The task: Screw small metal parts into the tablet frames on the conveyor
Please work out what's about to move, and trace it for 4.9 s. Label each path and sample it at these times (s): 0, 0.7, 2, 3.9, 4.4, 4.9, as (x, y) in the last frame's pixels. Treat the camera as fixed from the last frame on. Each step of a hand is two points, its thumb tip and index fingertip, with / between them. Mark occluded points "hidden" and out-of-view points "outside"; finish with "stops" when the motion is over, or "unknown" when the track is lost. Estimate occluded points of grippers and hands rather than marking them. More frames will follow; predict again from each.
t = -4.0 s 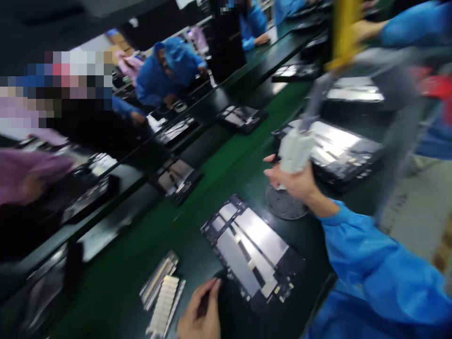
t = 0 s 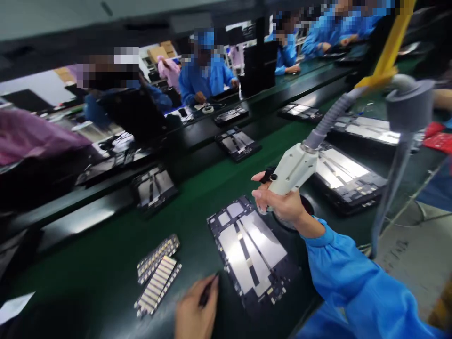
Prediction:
white electric screwdriver: (293, 170) (213, 210) (263, 211) (283, 174) (267, 184) (286, 175)
black tablet frame with silver panels: (249, 252) (249, 252) (206, 196) (202, 161) stops
black tablet frame with silver panels: hidden hidden hidden (235, 266) (234, 266) (245, 260)
left hand: (223, 279)/(225, 277) (190, 286)/(192, 273) (213, 222)/(209, 215) (243, 303)/(235, 271) (207, 255)/(193, 242) (217, 251)/(210, 243)
right hand: (252, 192)/(253, 180) (191, 239)/(193, 229) (237, 240)/(231, 219) (263, 188)/(269, 186) (248, 204)/(253, 198) (263, 189)/(266, 181)

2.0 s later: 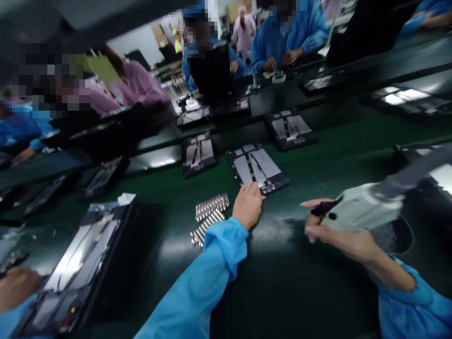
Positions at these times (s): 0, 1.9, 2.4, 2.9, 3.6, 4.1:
white electric screwdriver: (360, 209) (398, 174) (366, 179) (403, 176) outside (318, 194)
black tablet frame with silver panels: (256, 169) (257, 135) stops
black tablet frame with silver panels: hidden (284, 246) (280, 245) (298, 245) stops
left hand: (263, 197)/(259, 188) (283, 281)/(284, 250) (256, 223)/(243, 206) (272, 224)/(264, 214) (257, 241)/(249, 238) (264, 224)/(260, 223)
right hand: (306, 225)/(303, 201) (356, 182)/(362, 183) (332, 194)/(336, 190) (356, 184)/(358, 175) (361, 189)/(376, 175) (259, 215)/(264, 201)

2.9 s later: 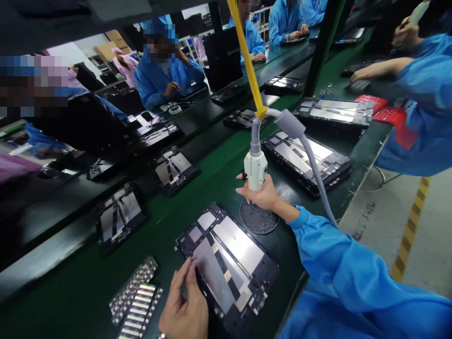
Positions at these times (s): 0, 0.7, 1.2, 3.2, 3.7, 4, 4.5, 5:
white electric screwdriver: (255, 170) (265, 170) (181, 234) (265, 168) (253, 168) (251, 170) (226, 188) (185, 218)
small metal part: outside outside outside hidden (170, 322) stops
left hand: (194, 266)/(187, 259) (189, 294)/(187, 294) (196, 266)/(193, 267) unknown
right hand: (233, 190)/(237, 180) (229, 198)/(232, 183) (143, 290)/(148, 267) (239, 196)/(243, 186) (233, 188)/(235, 181) (231, 191)/(234, 185) (190, 231)/(191, 214) (162, 258)/(164, 243)

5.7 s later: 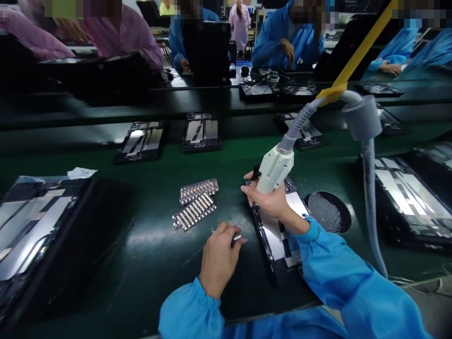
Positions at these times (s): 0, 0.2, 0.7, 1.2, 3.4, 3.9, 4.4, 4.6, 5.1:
white electric screwdriver: (274, 169) (268, 176) (277, 171) (328, 201) (413, 187) (387, 180) (395, 182) (433, 188) (343, 184)
left hand: (243, 238)/(241, 233) (236, 231)/(238, 239) (256, 265)/(266, 271) (279, 246)/(279, 233) unknown
right hand: (241, 187)/(244, 181) (239, 192)/(243, 187) (247, 184)/(249, 176) (297, 208)/(284, 177) (358, 183)/(362, 181) (345, 181)/(348, 177) (350, 182)/(353, 176) (359, 180)/(369, 172) (278, 197)/(279, 183)

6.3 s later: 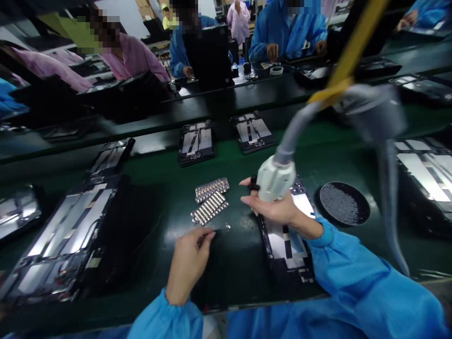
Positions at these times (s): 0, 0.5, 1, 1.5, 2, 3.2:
white electric screwdriver: (275, 179) (448, 159) (396, 164) (418, 168) (307, 169) (281, 168)
left hand: (214, 228)/(217, 227) (232, 223)/(223, 220) unknown
right hand: (243, 197)/(241, 185) (366, 173)/(370, 167) (352, 170)/(352, 165) (359, 171)/(362, 163) (274, 188)/(274, 178) (248, 186)/(252, 176)

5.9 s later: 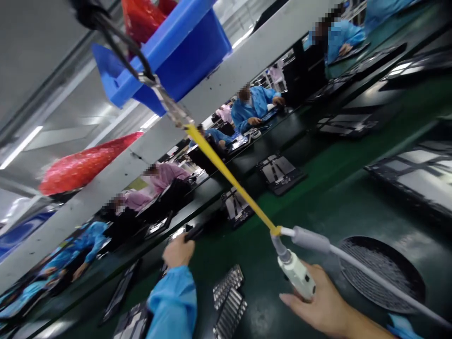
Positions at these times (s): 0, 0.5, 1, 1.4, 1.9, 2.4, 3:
white electric screwdriver: (297, 275) (302, 258) (396, 215) (378, 219) (411, 226) (290, 263) (261, 267)
black tablet frame with silver panels: (182, 235) (229, 264) (308, 312) (315, 308) (331, 317) stops
right hand: (284, 291)/(285, 284) (292, 275)/(301, 272) (348, 232)/(353, 225) (341, 234)/(347, 230) (337, 240)/(342, 226) (257, 292)/(260, 275) (242, 301)/(246, 282)

